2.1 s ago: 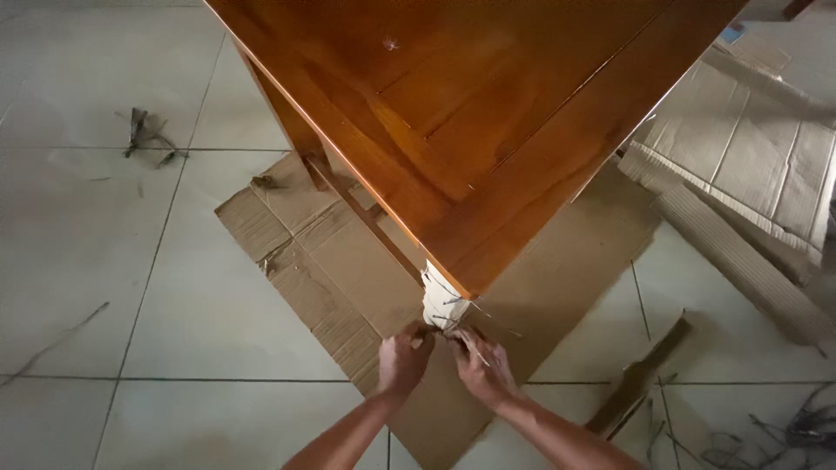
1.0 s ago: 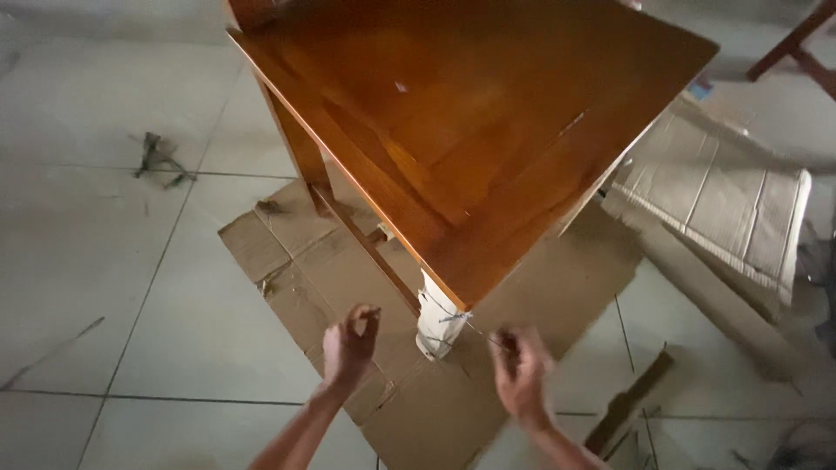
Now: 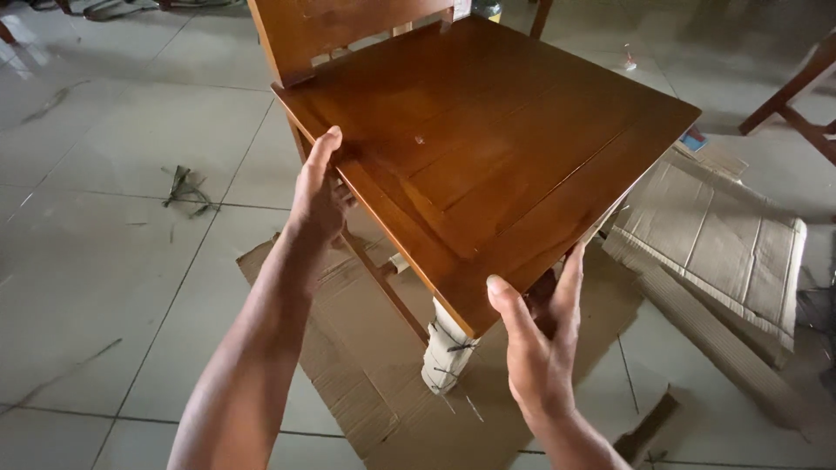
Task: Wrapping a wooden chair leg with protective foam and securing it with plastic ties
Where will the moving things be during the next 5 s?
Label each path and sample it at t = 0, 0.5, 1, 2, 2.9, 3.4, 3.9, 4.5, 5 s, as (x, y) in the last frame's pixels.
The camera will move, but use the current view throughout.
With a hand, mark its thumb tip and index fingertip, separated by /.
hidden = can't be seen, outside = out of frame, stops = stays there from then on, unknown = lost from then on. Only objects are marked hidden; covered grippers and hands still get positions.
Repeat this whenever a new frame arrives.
wooden chair: (470, 150) (473, 156) (445, 162) (430, 169) (440, 174) stops
long cardboard wrapping strip: (645, 428) (645, 428) (645, 428) (645, 428) outside outside (517, 440) (446, 349) (436, 325)
large flat cardboard sheet: (425, 359) (426, 369) (435, 373) (453, 361) stops
left hand: (332, 135)/(346, 140) (368, 196)/(356, 160) (392, 221)/(331, 242) (536, 418)/(535, 420) outside (524, 441)/(549, 411) (496, 440)/(497, 430) (395, 340)/(393, 343) (397, 316)/(407, 305)
right hand: (500, 291)/(569, 233) (554, 306)/(617, 242) (622, 231)/(632, 173) (645, 220)/(645, 241) outside outside (566, 457)/(554, 443) (483, 356)/(477, 338) (484, 340)/(468, 317)

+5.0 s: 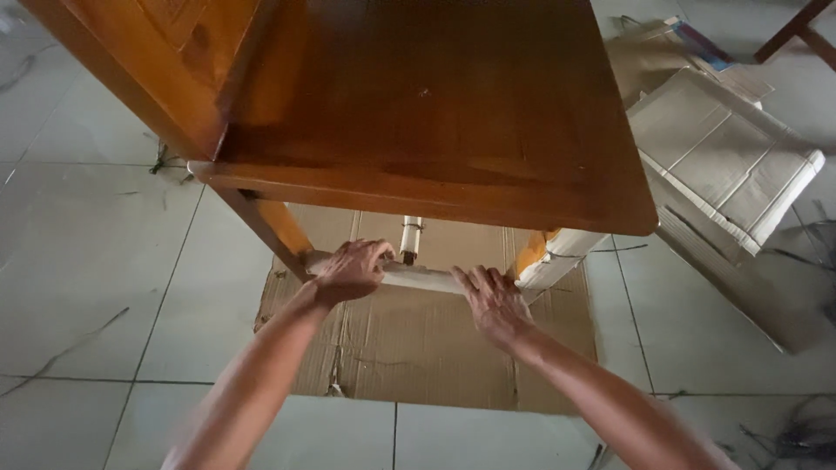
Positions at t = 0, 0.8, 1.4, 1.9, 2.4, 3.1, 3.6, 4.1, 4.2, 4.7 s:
black plastic tie: hidden hidden hidden (573, 442) (573, 442) (573, 442) (586, 430) (595, 425) (600, 418) (541, 375)
left hand: (379, 269)/(390, 259) (379, 288)/(376, 266) (407, 286)/(391, 267) (414, 295)/(401, 260) (476, 336)/(476, 318) (501, 381)/(497, 377) (504, 376)/(492, 372) (504, 378)/(489, 373) (506, 374)/(493, 373) (529, 365)/(513, 360)
right hand: (468, 293)/(453, 271) (454, 286)/(459, 277) (487, 277)/(486, 273) (499, 299)/(494, 283) (628, 418)/(627, 415) (615, 450)/(611, 449) (619, 440)/(628, 449) (611, 440)/(617, 443) (616, 420)/(617, 427) (540, 383)/(543, 384)

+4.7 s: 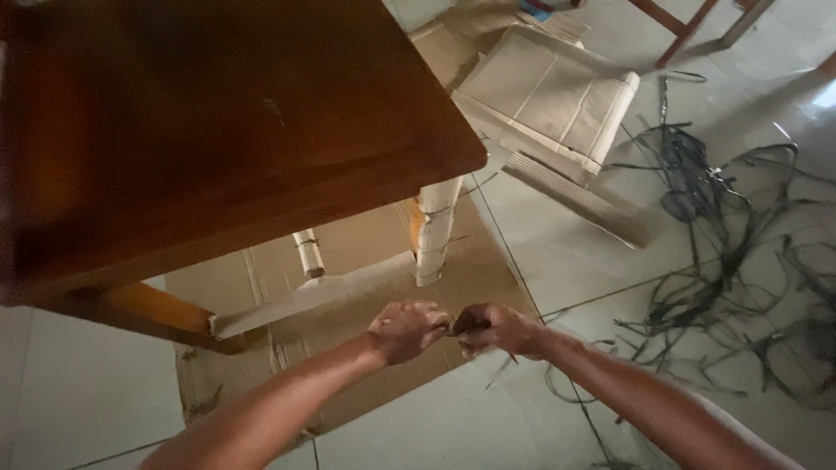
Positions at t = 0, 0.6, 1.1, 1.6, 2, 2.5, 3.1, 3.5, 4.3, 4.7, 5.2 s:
black plastic tie: (460, 332) (449, 316) (429, 309) (417, 309) (414, 305) (402, 281) (397, 271) (393, 263) (384, 256) stops
left hand: (447, 327)/(432, 328) (426, 312)/(423, 305) (398, 300)/(386, 308) (385, 281)/(386, 258) (388, 283)/(388, 261) (394, 277)/(388, 266) (389, 275)/(384, 261) (394, 265)/(388, 266) (390, 258)/(390, 260) (386, 264)/(384, 270) (391, 268)/(389, 266)
right hand: (458, 340)/(461, 339) (440, 316)/(445, 323) (446, 324)/(457, 331) (424, 312)/(435, 327) (412, 321)/(410, 321) (403, 277)/(395, 286) (405, 276)/(411, 284) (402, 278)/(399, 278) (390, 249)/(384, 253) (388, 236)/(386, 237) (380, 240)/(382, 247)

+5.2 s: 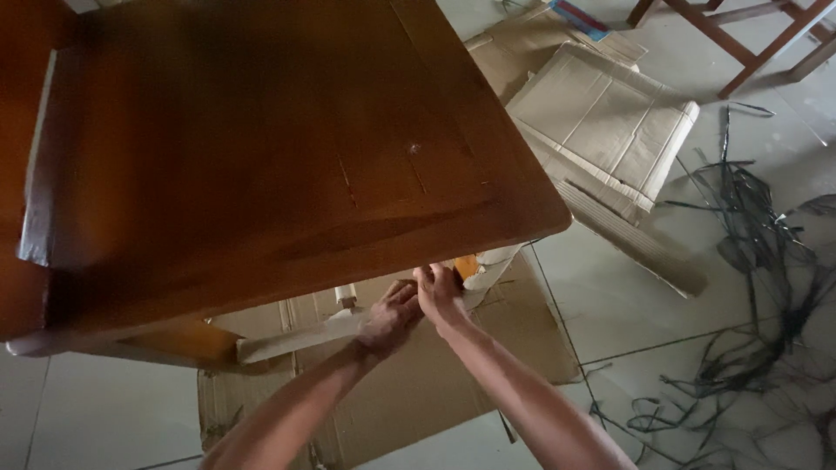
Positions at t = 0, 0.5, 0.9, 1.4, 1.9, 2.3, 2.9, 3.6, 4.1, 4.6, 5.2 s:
black plastic tie: (419, 285) (422, 291) (428, 297) (428, 306) (431, 310) (431, 314) (435, 317) (432, 303) stops
right hand: (416, 272)/(417, 277) (424, 256)/(423, 267) (438, 314)/(431, 306) (415, 327)/(422, 306) (438, 326)/(435, 329) (440, 338)/(442, 335) (447, 341)/(451, 339) (445, 333)/(433, 311) (441, 321)/(438, 303) (436, 317)/(429, 315) (434, 313)/(435, 319)

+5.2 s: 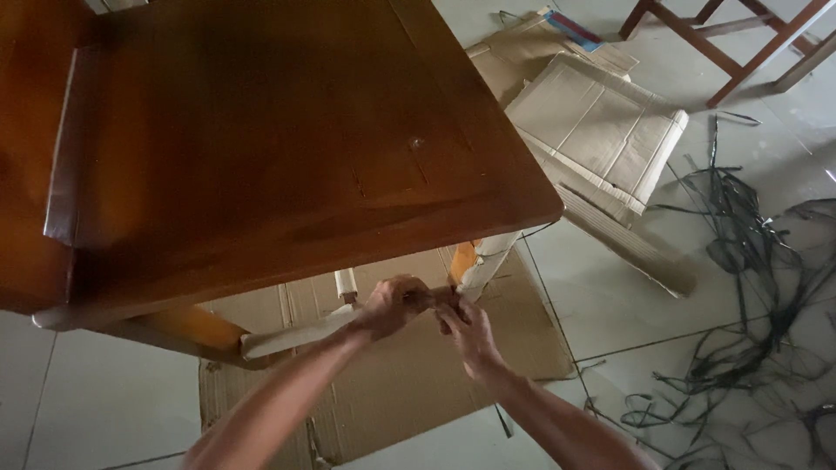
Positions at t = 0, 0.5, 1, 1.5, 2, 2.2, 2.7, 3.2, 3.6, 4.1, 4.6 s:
left hand: (416, 299)/(421, 302) (424, 284)/(423, 288) (415, 271)/(416, 278) (419, 273)/(422, 289) (433, 290)/(427, 294) (431, 290)/(429, 294) (428, 295)/(432, 294) stops
right hand: (435, 304)/(436, 310) (442, 321)/(448, 316) (444, 342)/(441, 328) (440, 323)/(440, 320) (432, 308)/(435, 304) (432, 305)/(433, 300) (438, 308)/(438, 297) (433, 306)/(451, 285) (431, 307)/(441, 298) (438, 312)/(436, 295) (433, 316)/(438, 293)

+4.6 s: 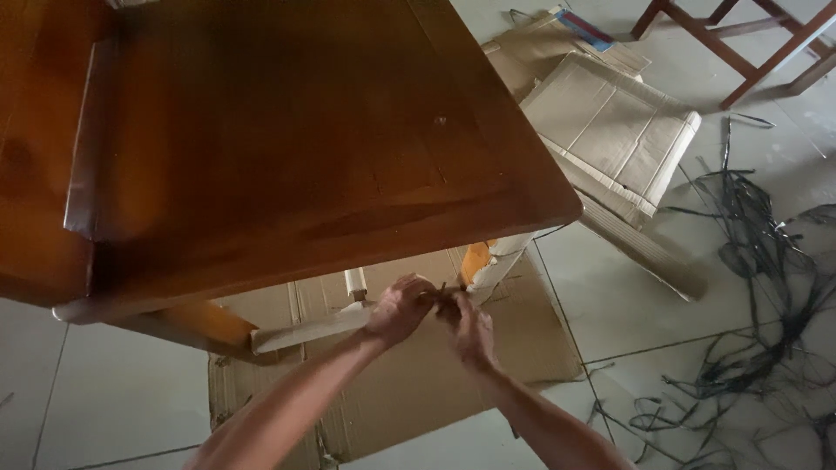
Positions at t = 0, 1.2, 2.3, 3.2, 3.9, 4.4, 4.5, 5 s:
black plastic tie: hidden hidden (507, 407) (532, 378) (532, 378) (529, 397) (529, 399) (490, 409)
left hand: (432, 294)/(435, 294) (433, 296)/(433, 293) (417, 366)/(439, 352) (460, 419)/(458, 409) (473, 421)/(482, 406) (474, 407)/(486, 383) (464, 407)/(465, 392) (459, 414)/(476, 380)
right hand: (438, 314)/(444, 292) (440, 313)/(445, 309) (494, 395)/(495, 397) (569, 448)/(557, 437) (588, 410)/(568, 380) (562, 411)/(562, 423) (556, 411)/(548, 392) (509, 416)/(517, 417)

